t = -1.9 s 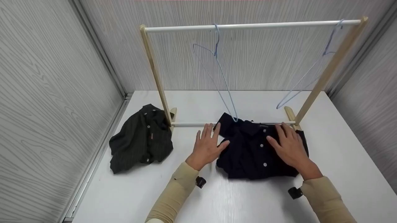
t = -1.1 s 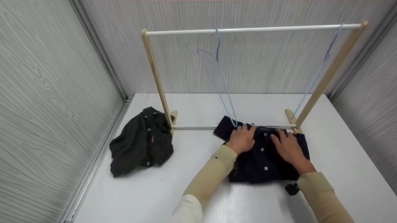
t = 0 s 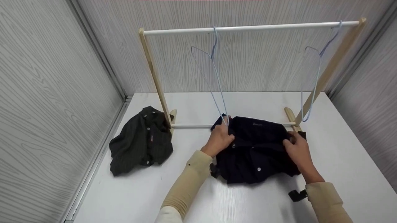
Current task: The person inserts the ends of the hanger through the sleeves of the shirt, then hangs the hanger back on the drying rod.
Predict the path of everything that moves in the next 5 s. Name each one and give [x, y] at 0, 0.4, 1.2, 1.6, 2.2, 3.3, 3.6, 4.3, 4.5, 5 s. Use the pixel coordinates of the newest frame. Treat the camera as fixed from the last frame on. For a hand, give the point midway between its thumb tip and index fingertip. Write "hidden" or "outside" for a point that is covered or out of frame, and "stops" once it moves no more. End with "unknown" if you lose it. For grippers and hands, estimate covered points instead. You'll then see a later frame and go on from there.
blue wire hanger: [314, 69] [314, 69] [314, 69] [314, 69] [317, 69] [311, 70] [316, 69] [315, 72] [316, 74] [313, 105]
left hand: [228, 123] [222, 127] [223, 140] [223, 141] [224, 144] [224, 144] [223, 145] [224, 144] [223, 145] [223, 141]
right hand: [284, 132] [287, 135] [295, 136] [323, 123] [336, 98] [317, 95] [319, 94] [340, 103] [346, 105] [361, 106]

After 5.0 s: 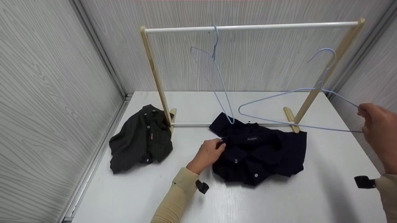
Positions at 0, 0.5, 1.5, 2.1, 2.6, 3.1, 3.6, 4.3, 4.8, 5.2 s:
blue wire hanger: [312, 104] [302, 117] [273, 137] [265, 142] [264, 144] [258, 148] [253, 145] [249, 142] [257, 144] [258, 145]
left hand: [222, 140] [224, 134] [246, 131] [252, 132] [249, 135] [252, 136] [247, 135] [240, 133] [251, 136] [255, 142]
right hand: [359, 106] [350, 116] [307, 138] [294, 147] [304, 147] [290, 154] [289, 149] [302, 139] [291, 137] [271, 145]

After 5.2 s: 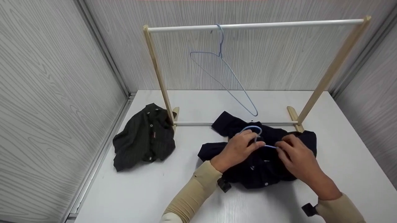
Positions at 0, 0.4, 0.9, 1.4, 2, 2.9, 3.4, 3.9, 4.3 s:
navy button-up shirt: [260, 157] [262, 157] [261, 154] [264, 155] [267, 155] [265, 154] [271, 153] [277, 153] [279, 154]
blue wire hanger: [261, 144] [268, 144] [274, 139] [276, 139] [283, 139] [280, 132] [289, 129] [299, 126] [300, 125]
left hand: [257, 141] [253, 144] [241, 141] [243, 138] [233, 141] [223, 130] [229, 130] [221, 114] [216, 65]
right hand: [274, 144] [285, 141] [294, 139] [289, 137] [297, 137] [312, 146] [330, 143] [344, 141] [347, 141]

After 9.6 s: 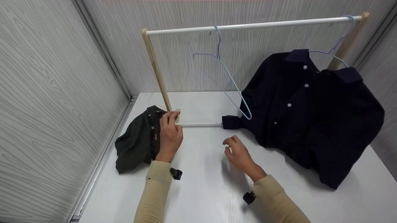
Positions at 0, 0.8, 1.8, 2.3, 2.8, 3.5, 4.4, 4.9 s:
dark green button-up shirt: [143, 140] [147, 138] [175, 150] [202, 153] [226, 169] [229, 172] [232, 169] [232, 165]
left hand: [175, 116] [158, 137] [186, 145] [218, 159] [219, 148] [223, 138] [215, 131] [209, 125]
right hand: [223, 142] [185, 151] [191, 134] [218, 141] [247, 151] [233, 136] [245, 140] [252, 133]

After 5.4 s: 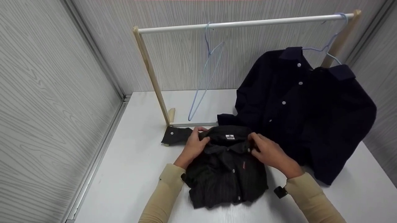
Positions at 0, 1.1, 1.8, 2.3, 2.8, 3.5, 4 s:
left hand: [206, 130] [199, 135] [200, 136] [202, 141] [203, 143] [204, 145] [205, 145]
right hand: [248, 142] [255, 132] [251, 134] [246, 129] [223, 113] [187, 92] [187, 93]

